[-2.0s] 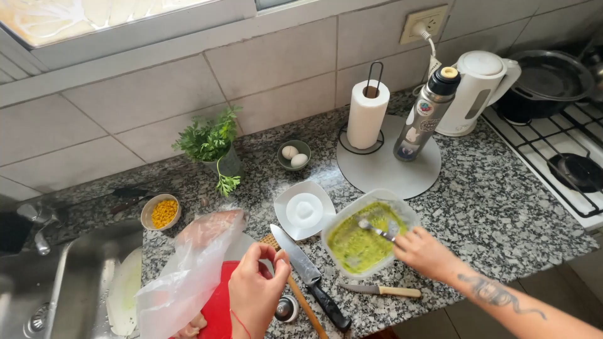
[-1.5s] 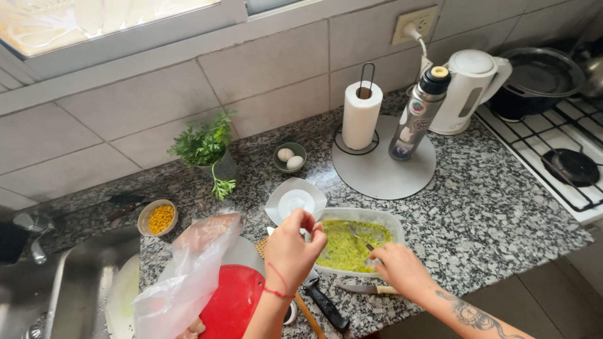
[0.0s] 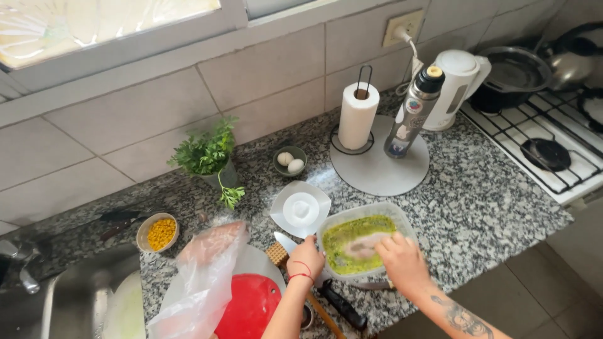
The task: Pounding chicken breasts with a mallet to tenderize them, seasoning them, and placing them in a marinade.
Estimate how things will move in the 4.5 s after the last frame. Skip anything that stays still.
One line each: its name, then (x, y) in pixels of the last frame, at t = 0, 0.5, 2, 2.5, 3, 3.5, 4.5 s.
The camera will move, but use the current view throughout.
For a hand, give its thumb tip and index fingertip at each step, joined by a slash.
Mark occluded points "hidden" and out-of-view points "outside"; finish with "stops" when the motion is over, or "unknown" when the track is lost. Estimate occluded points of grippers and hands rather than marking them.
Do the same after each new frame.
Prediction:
fork with dark red handle: hidden (362, 258) (401, 240) (399, 247) stops
large black-handled knife: (322, 284) (322, 284) (322, 284) (322, 284) (322, 287) (461, 265) (379, 217)
small cream-handled knife: (377, 285) (377, 285) (377, 285) (377, 285) (377, 285) (377, 285) outside
raw chicken fillet: (366, 245) (342, 256) (374, 242) stops
left hand: (322, 251)/(315, 239) (309, 254)/(316, 242) (319, 260)/(317, 246) (296, 245)/(283, 237) (270, 276)/(261, 264) (354, 309)/(356, 315) outside
right hand: (386, 253)/(375, 249) (380, 256)/(371, 257) (411, 254)/(416, 247) (366, 307)/(364, 295) (337, 319)/(333, 301) (485, 326)/(477, 280) (417, 259)/(401, 230)

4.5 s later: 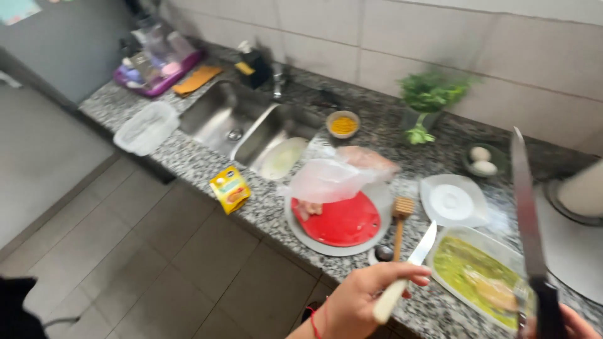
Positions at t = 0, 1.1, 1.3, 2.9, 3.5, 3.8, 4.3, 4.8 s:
large black-handled knife: (535, 264) (268, 189) (276, 172) hidden (566, 314) stops
small cream-handled knife: (405, 273) (255, 181) (260, 167) hidden (527, 329) stops
wooden meat mallet: (399, 240) (399, 240) (399, 240) (399, 240) (399, 240) (399, 240) (401, 237) (421, 251)
clear plastic bag: (337, 174) (337, 174) (337, 174) (337, 174) (327, 152) (339, 168) (333, 160) (325, 146)
raw chicken fillet: (309, 209) (309, 209) (309, 209) (309, 209) (309, 209) (316, 209) (310, 201) (340, 225)
left hand: (399, 289)/(427, 273) (255, 197)/(256, 185) (260, 185)/(261, 174) (304, 198)/(287, 177) (306, 157)/(313, 149) (328, 190)/(336, 184) (318, 190)/(323, 186) (329, 174)/(334, 174)
right hand: (535, 330)/(547, 298) (268, 218)/(273, 213) (256, 189)/(266, 186) unknown

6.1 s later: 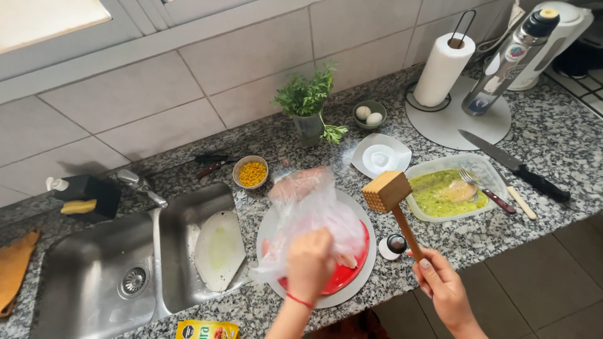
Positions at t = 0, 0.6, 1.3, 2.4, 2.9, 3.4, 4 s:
wooden meat mallet: (405, 231) (363, 249) (354, 251) (360, 262) (365, 258) (363, 261) (376, 279)
clear plastic bag: (309, 224) (315, 234) stops
left hand: (325, 254)/(327, 244) (362, 311)/(356, 281) (359, 322)/(358, 288) (358, 323)/(356, 295) (358, 324)/(357, 301) stops
right hand: (423, 262)/(409, 252) (382, 272)/(374, 281) (373, 276)/(371, 284) (378, 285)/(381, 286) (381, 287)/(383, 292) (384, 286)/(386, 298) (393, 302)/(395, 317)

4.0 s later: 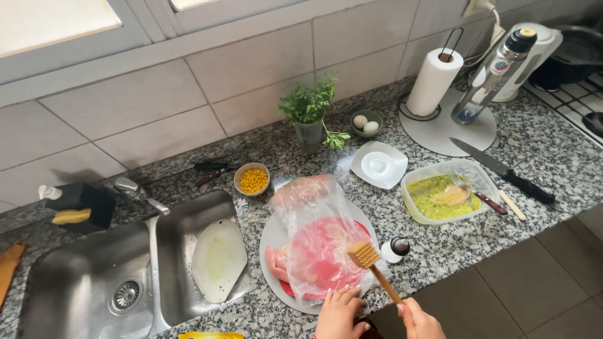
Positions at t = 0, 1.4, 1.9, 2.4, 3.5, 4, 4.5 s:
wooden meat mallet: (382, 279) (352, 240) (416, 222) (422, 243) stops
clear plastic bag: (320, 239) (319, 240) (323, 234) (288, 236) stops
glass salt shaker with metal top: (395, 250) (395, 250) (395, 250) (395, 250) (373, 235) (355, 213) (365, 220)
left hand: (367, 326)/(364, 303) (360, 307)/(360, 288) (348, 268)/(348, 265) (236, 227)/(222, 217) (304, 300)/(303, 282) (316, 308)/(319, 295) (295, 289)/(291, 271)
right hand: (400, 301)/(401, 316) (373, 261)/(376, 267) (427, 255)/(426, 248) (390, 260)/(396, 239) (359, 242)/(366, 212) (343, 220)/(354, 193) (353, 227)/(364, 198)

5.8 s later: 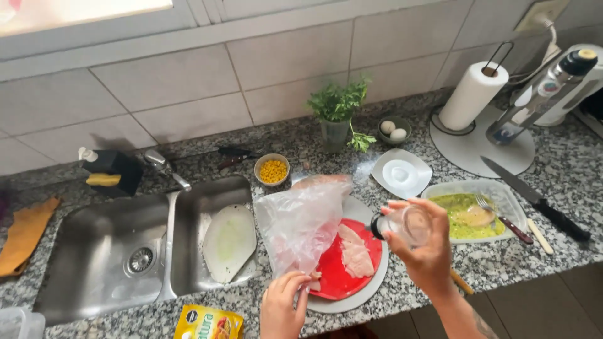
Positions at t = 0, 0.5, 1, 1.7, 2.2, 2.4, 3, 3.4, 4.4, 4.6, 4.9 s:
glass salt shaker with metal top: (400, 226) (376, 201) (386, 225) (403, 225) (411, 238) (415, 228) (442, 238) (450, 241) (428, 232) (404, 216) (390, 215)
raw chicken fillet: (354, 252) (354, 252) (354, 252) (354, 252) (354, 252) (354, 252) (354, 241) (357, 237) (353, 254) stops
left hand: (306, 290)/(309, 279) (316, 295)/(321, 286) (314, 299)/(318, 291) (316, 298)/(321, 291) (322, 295)/(326, 286) (337, 288)/(340, 281) (365, 259)/(364, 252) (360, 244)/(356, 250) (339, 275)/(331, 266) (342, 287)/(327, 272) (343, 295)/(330, 277)
right hand: (380, 239)/(400, 205) (358, 207)/(378, 180) (372, 232)/(390, 201) (388, 237)/(411, 207) (395, 245)/(420, 215) (404, 230)/(427, 210) (463, 228)/(449, 230) (475, 232)/(460, 233) (443, 224)/(444, 215) (398, 223)/(416, 199) (373, 220)/(390, 195)

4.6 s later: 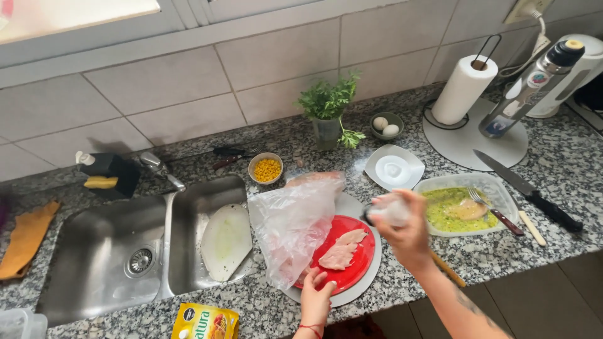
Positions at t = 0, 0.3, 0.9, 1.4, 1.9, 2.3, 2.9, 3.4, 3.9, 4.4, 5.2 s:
fork with dark red handle: (495, 211) (495, 211) (495, 211) (495, 211) (495, 211) (495, 211) (495, 211) (495, 211) (495, 211) (495, 211) (536, 193)
glass salt shaker with metal top: (387, 211) (373, 211) (354, 228) (364, 224) (383, 209) (389, 212) (384, 214) (411, 210) (391, 255) (396, 255) (396, 255)
raw chicken fillet: (342, 250) (342, 250) (342, 250) (342, 250) (342, 250) (342, 250) (342, 250) (343, 249) (345, 249) (348, 246) (471, 176)
left hand: (332, 282)/(319, 268) (334, 290)/(321, 273) (324, 291)/(319, 274) (327, 289)/(322, 272) (329, 289)/(324, 273) (329, 290)/(324, 274) (327, 291)/(322, 275) (319, 269)/(320, 255) (326, 265)/(325, 257) (336, 258)/(332, 257) (458, 159)/(461, 164)
right hand: (378, 217)/(397, 194) (356, 215)/(372, 190) (336, 235)/(355, 207) (343, 233)/(365, 202) (362, 217)/(387, 189) (364, 219)/(391, 191) (361, 225)/(387, 196) (417, 202)/(421, 200) (397, 258)/(396, 253) (412, 241)/(415, 222) (551, 203)/(545, 196)

